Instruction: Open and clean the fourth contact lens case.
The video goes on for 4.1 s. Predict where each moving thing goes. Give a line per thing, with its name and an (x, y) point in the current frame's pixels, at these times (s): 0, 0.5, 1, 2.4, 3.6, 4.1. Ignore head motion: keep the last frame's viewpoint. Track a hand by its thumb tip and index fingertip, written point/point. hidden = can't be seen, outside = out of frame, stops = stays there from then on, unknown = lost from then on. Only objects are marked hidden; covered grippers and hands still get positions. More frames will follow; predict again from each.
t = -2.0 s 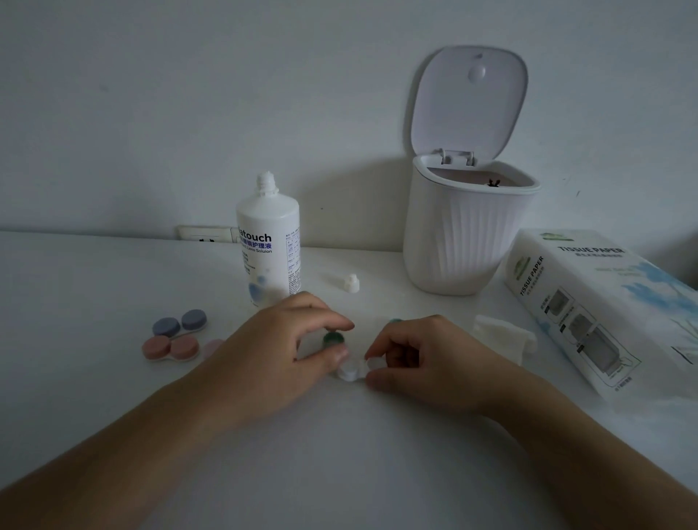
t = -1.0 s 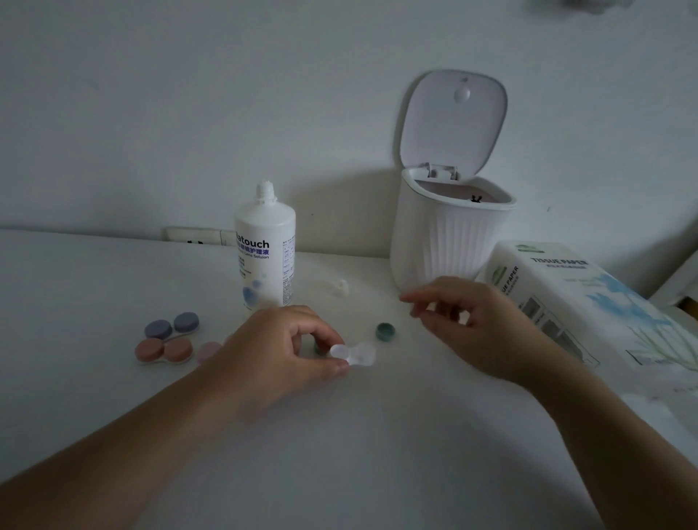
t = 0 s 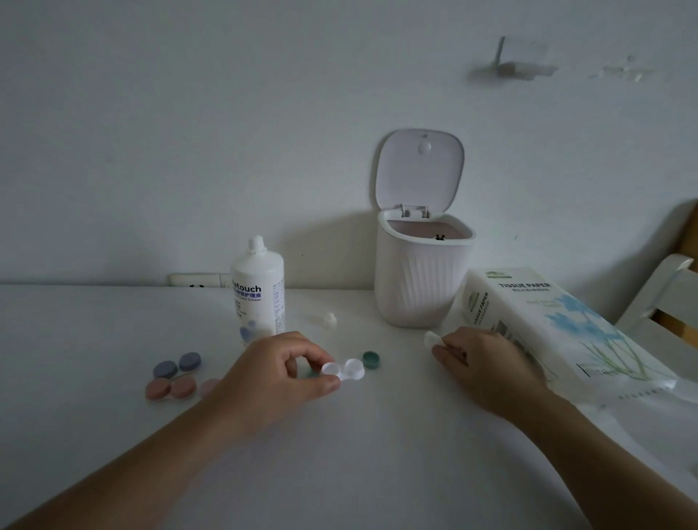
white contact lens case base: (342, 370) (380, 265) (402, 211) (415, 208) (347, 340) (355, 349)
folded white tissue: (435, 342) (449, 338) (449, 339) (450, 341) (368, 353) (368, 367)
left hand: (335, 380)/(330, 373) (374, 270)/(373, 267) (392, 215)/(398, 204) (412, 217)/(406, 207) (348, 354)/(355, 328) (350, 363)/(361, 334)
right hand: (433, 346)/(459, 369) (443, 339)/(469, 360) (441, 340)/(464, 359) (443, 336)/(453, 356) (401, 319)/(365, 338) (366, 352)/(357, 361)

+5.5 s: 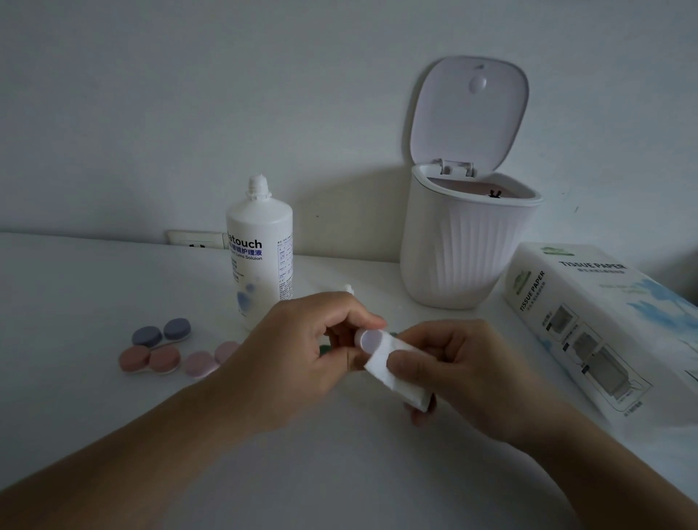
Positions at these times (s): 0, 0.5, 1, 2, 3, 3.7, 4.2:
white contact lens case base: (375, 345) (358, 334) (364, 345) (383, 349) (381, 344) (365, 320) (381, 342)
folded white tissue: (399, 370) (416, 317) (398, 348) (408, 355) (406, 339) hidden hidden
left hand: (378, 348)/(382, 329) (359, 333)/(390, 300) (384, 356)/(368, 324) (385, 366)/(377, 346) (391, 365)/(369, 342) (370, 333)/(351, 320) (388, 356)/(374, 337)
right hand: (387, 352)/(385, 358) (424, 304)/(405, 302) (393, 336)/(381, 345) (394, 336)/(385, 362) (397, 326)/(392, 347) (436, 334)/(431, 307) (391, 358)/(381, 335)

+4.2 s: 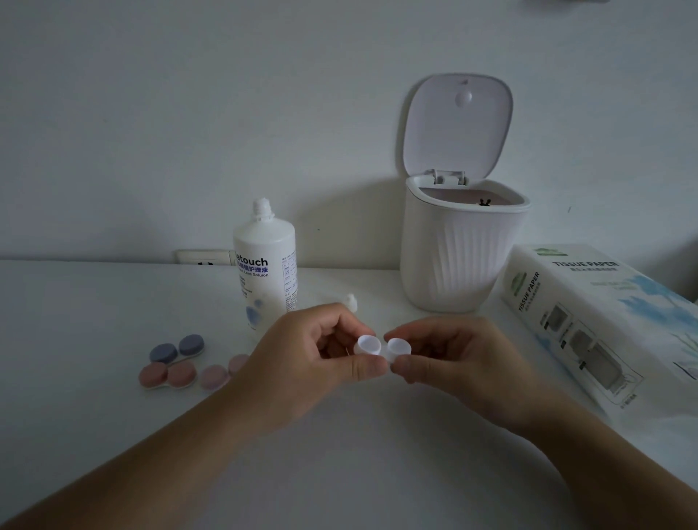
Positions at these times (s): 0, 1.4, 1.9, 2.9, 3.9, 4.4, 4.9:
white contact lens case base: (383, 349) (365, 319) (369, 315) (373, 325) (372, 330) stops
white lens solution bottle: (266, 268) (279, 276) (288, 278) (289, 291) stops
left hand: (389, 362)/(376, 344) (302, 306)/(274, 256) (302, 322)/(289, 258) (264, 313)/(280, 257) (261, 304)/(279, 254) (258, 302)/(281, 253) (254, 303)/(278, 257)
right hand: (393, 363)/(383, 341) (377, 329)/(366, 314) (384, 339)/(372, 306) (386, 344)/(374, 315) (378, 344)/(370, 322) stops

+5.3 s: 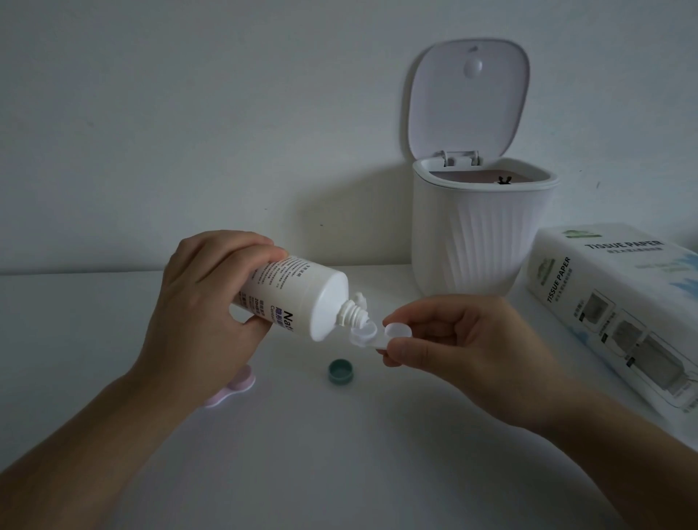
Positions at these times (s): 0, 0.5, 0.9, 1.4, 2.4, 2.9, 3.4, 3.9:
white contact lens case base: (381, 334) (383, 328) (383, 326) (380, 334) (381, 331) (374, 366) (377, 404) (373, 409)
white lens solution bottle: (292, 294) (290, 292) (283, 287) (292, 296) (291, 292) (270, 273) (260, 263) (263, 264)
left hand: (253, 310)/(275, 255) (258, 311)/(275, 253) (260, 317)/(266, 254) (257, 319)/(278, 259) (261, 319)/(278, 258) (274, 313)/(258, 250) (270, 306)/(246, 241) (272, 306)/(247, 242)
right hand: (395, 345)/(380, 329) (390, 342)/(384, 322) (393, 342)/(386, 324) (394, 346)/(380, 326) (396, 343)/(381, 325) (392, 376)/(378, 348) (390, 407)/(378, 387) (386, 415)/(406, 395)

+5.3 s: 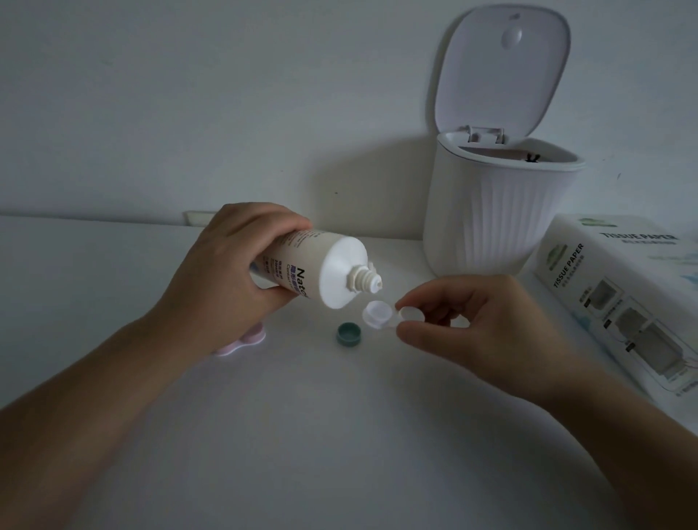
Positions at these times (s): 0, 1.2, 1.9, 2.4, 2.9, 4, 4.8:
white lens solution bottle: (311, 264) (315, 266) (313, 265) (313, 264) (314, 263) (295, 239) (278, 224)
left hand: (288, 289)/(300, 230) (275, 271)/(302, 224) (271, 272)/(299, 225) (267, 276)/(299, 226) (269, 274)/(300, 223) (311, 277)/(286, 216) (288, 239)/(248, 174)

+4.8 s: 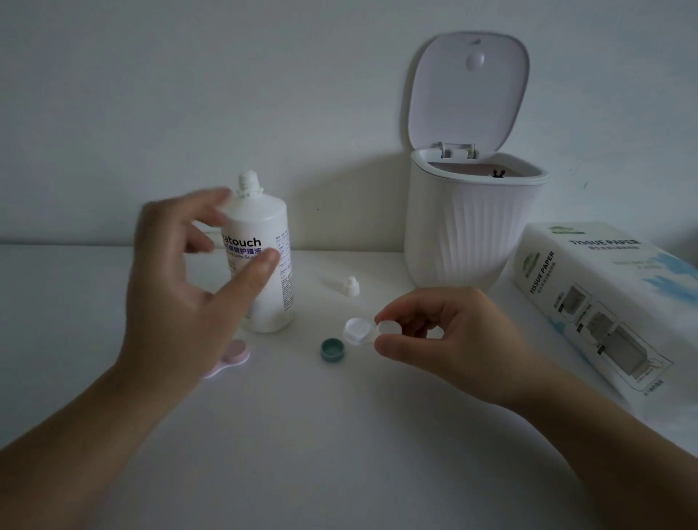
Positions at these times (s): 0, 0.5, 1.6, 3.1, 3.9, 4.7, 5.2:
white contact lens case base: (372, 331) (366, 337) (360, 340) stops
green lens case cap: hidden hidden (406, 328) (371, 330) (375, 333) stops
left hand: (267, 260)/(225, 199) (363, 360)/(366, 330) (364, 356)/(355, 336) (353, 344)/(354, 327) (356, 343)/(357, 327) (365, 344)/(358, 328) (366, 347)/(357, 329)
right hand: (379, 341)/(374, 325) (377, 349)/(369, 331) (386, 335)/(400, 330) (376, 341)/(358, 312) (364, 358)/(360, 306) (365, 367)/(368, 324) (370, 351)/(367, 332)

